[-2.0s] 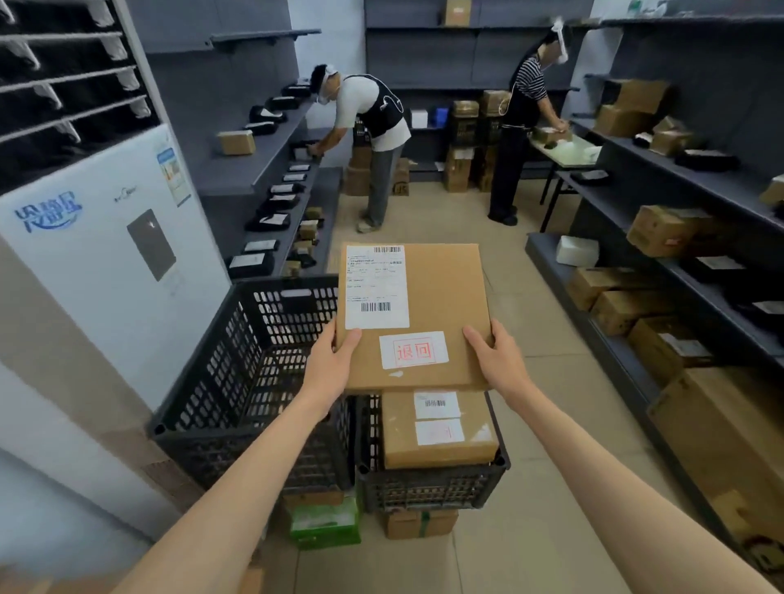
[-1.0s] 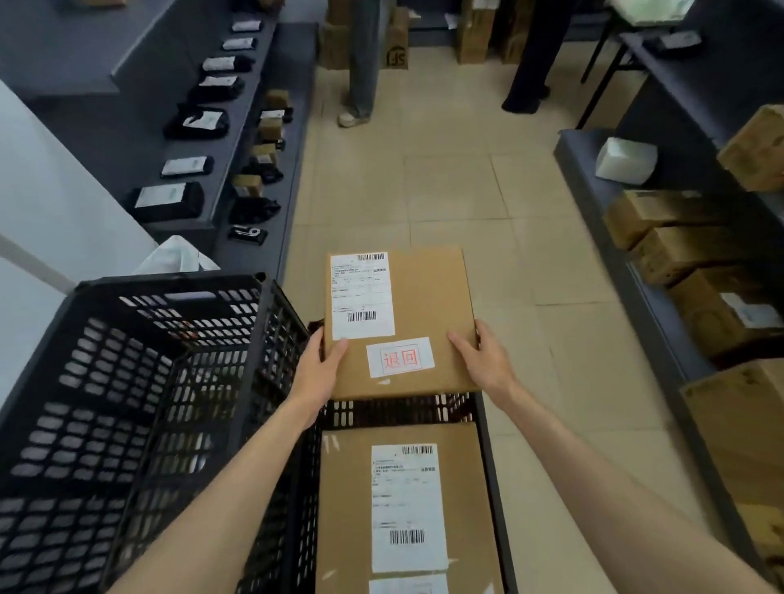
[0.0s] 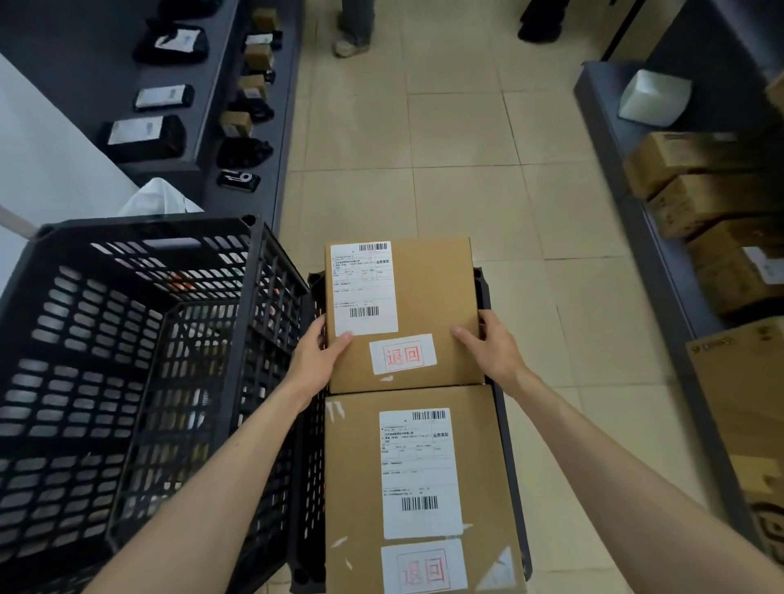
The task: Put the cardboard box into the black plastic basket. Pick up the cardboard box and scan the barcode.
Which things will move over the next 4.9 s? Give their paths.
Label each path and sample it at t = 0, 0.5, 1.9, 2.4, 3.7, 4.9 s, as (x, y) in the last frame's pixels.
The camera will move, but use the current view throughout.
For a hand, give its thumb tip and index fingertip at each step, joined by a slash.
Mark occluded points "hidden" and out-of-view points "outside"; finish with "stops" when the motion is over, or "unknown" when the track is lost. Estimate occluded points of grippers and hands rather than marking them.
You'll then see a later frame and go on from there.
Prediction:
cardboard box with red-stamped label: (403, 315) (402, 309) (428, 549) outside hidden hidden
left hand: (348, 330)/(333, 310) (345, 323)/(338, 304) (335, 533)/(319, 483) outside unknown
right hand: (456, 327)/(468, 317) (454, 313)/(462, 299) (506, 511)/(509, 480) outside/(248, 569) unknown

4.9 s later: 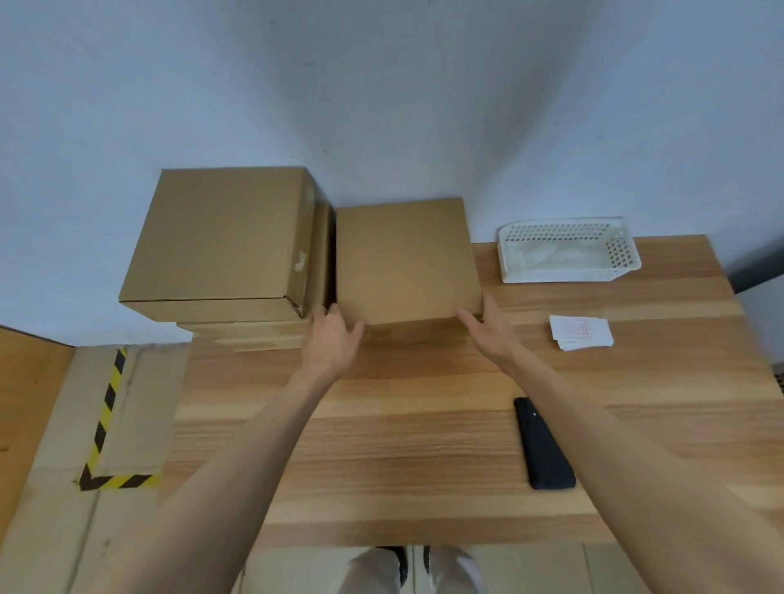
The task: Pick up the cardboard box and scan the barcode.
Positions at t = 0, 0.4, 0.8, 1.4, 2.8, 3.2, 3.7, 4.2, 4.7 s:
cardboard box with handwritten label: (405, 263) (410, 304) (425, 289) (433, 282) (415, 431) (416, 438) (415, 426) (417, 416) (416, 415)
left hand: (359, 320)/(334, 310) (365, 372)/(336, 339) (367, 315)/(353, 307) (375, 287)/(341, 255) (376, 407)/(362, 376) (358, 413)/(312, 407) (372, 410)/(355, 390) (373, 398)/(352, 378) (373, 401)/(355, 380)
right hand: (458, 308)/(470, 294) (458, 368)/(476, 332) (489, 301)/(500, 282) (497, 293)/(512, 261) (471, 413)/(500, 394) (477, 425)/(516, 408) (466, 417)/(482, 405) (517, 431)/(569, 441) (515, 431)/(566, 445)

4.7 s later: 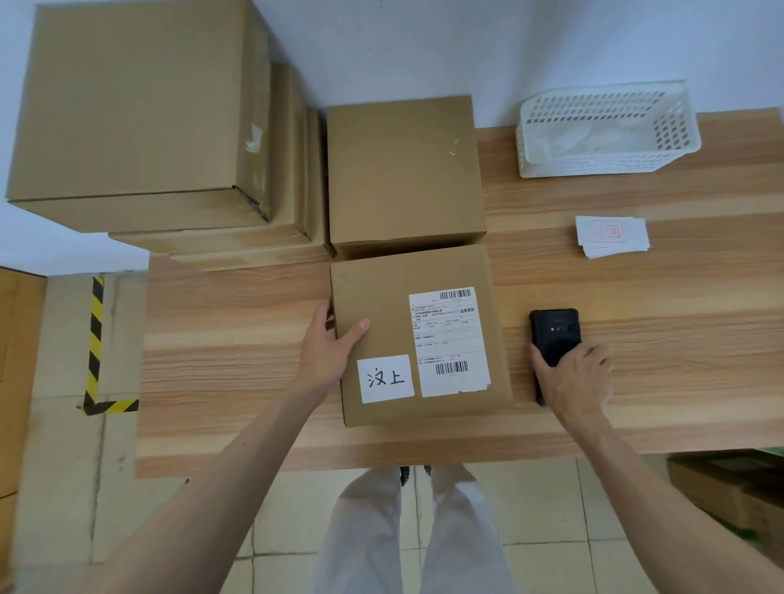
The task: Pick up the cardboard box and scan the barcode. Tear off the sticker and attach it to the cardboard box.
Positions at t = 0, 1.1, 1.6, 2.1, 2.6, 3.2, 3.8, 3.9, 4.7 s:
black handheld scanner: (557, 352) (532, 400) (532, 400) (555, 361) (533, 348) (541, 357) stops
white sticker with red stamp: (611, 233) (611, 233) (611, 233) (611, 233) (611, 233) (611, 233) (611, 233) (611, 233) (622, 221)
left hand: (365, 323)/(344, 299) (367, 320)/(338, 296) (366, 321)/(340, 295) (366, 319)/(339, 295) (366, 320)/(336, 295) (526, 272)/(514, 264) (587, 236)/(571, 238) (583, 235)/(573, 238) (597, 222)/(594, 243)
right hand: (528, 350)/(585, 362) (497, 382)/(552, 394) (502, 381)/(559, 392) (531, 350)/(571, 362) (513, 341)/(557, 349) (608, 285)/(622, 287) (636, 231)/(646, 231) (627, 234)/(642, 232) (647, 227)/(644, 234)

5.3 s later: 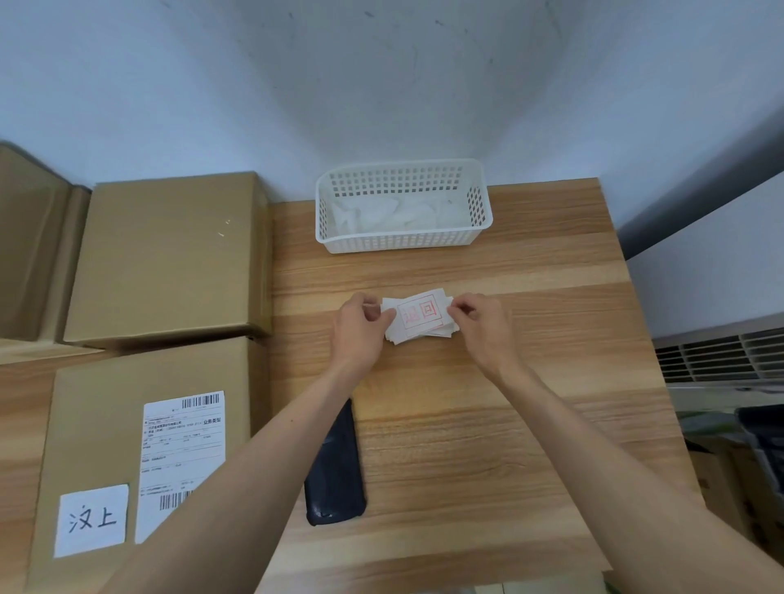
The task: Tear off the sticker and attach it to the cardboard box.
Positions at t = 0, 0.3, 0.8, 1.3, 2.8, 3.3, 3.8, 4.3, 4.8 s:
white sticker with red stamp: (418, 311) (423, 308) (413, 291) (407, 300) (403, 312) (400, 305) (348, 252) (305, 244) (340, 238)
translucent sticker backing paper: hidden hidden hidden hidden hidden hidden (411, 262) (433, 232) (425, 214)
left hand: (388, 307)/(379, 301) (397, 306)/(394, 307) (382, 283)/(386, 283) (410, 304)/(409, 305) (411, 308)/(414, 314) (398, 298)/(404, 306) (310, 249)/(317, 247) (298, 246)/(307, 244) (332, 247)/(340, 245)
right hand: (454, 308)/(447, 315) (458, 308)/(452, 309) (447, 299)/(442, 307) (425, 308)/(410, 310) (418, 311)/(404, 314) (417, 308)/(407, 309) (446, 278)/(440, 284) (440, 215)/(436, 215) (437, 197)/(442, 206)

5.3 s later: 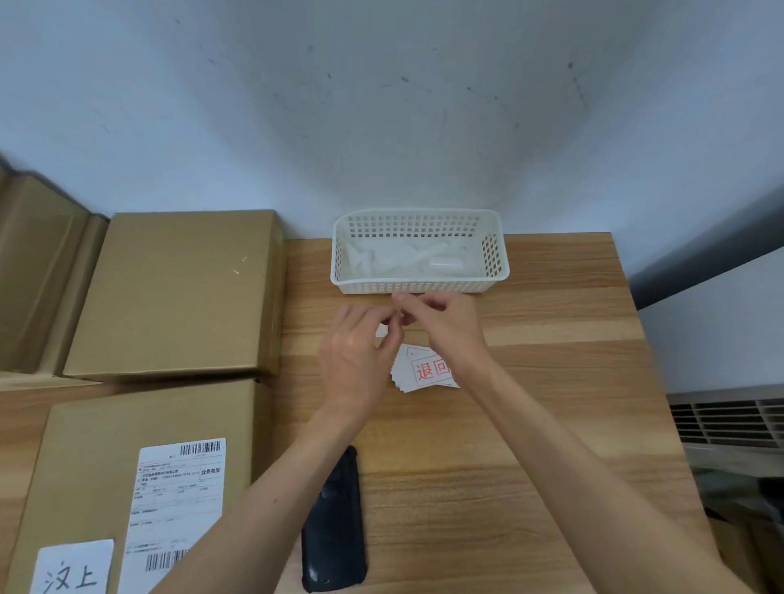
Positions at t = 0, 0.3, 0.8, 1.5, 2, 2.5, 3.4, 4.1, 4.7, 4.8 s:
cardboard box with handwritten label: (141, 490) (141, 490) (141, 490) (141, 490) (141, 490) (141, 490) (141, 490) (151, 519) outside outside
white sticker with red stamp: (387, 325) (386, 318) (336, 357) (99, 455) (109, 433) (113, 431) (110, 438) (113, 442) outside outside
left hand: (391, 313)/(393, 319) (404, 331)/(398, 332) (296, 362)/(298, 357) (54, 459)/(52, 470) (67, 441)/(70, 452) (97, 413)/(72, 428) (81, 459)/(41, 453) (43, 530)/(64, 493) outside outside
right hand: (395, 296)/(397, 313) (412, 322)/(407, 331) (374, 355)/(364, 364) (145, 445)/(139, 463) (149, 423)/(150, 439) (126, 410)/(154, 421) (157, 444)/(187, 439) (204, 502)/(223, 483) (43, 480)/(108, 429) unknown

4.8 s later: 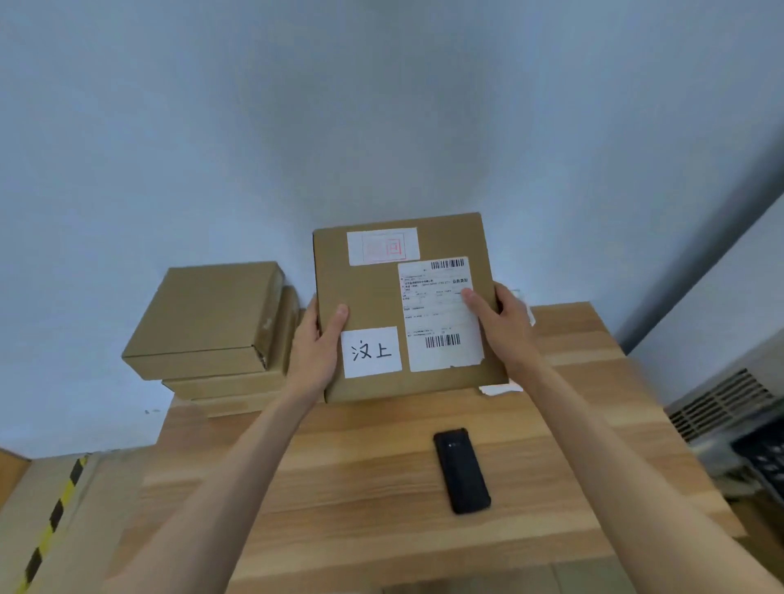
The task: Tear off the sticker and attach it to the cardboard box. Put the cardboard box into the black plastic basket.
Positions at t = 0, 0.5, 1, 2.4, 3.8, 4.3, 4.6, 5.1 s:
cardboard box with handwritten label: (407, 307) (625, 220) outside outside outside outside hidden hidden
white sticker with red stamp: (383, 246) (620, 125) outside hidden outside outside hidden hidden
left hand: (342, 308)/(340, 294) (534, 193)/(530, 177) outside outside outside outside (609, 356)/(573, 326) (294, 402)/(273, 401)
right hand: (466, 291)/(466, 289) (743, 215)/(733, 216) outside unknown

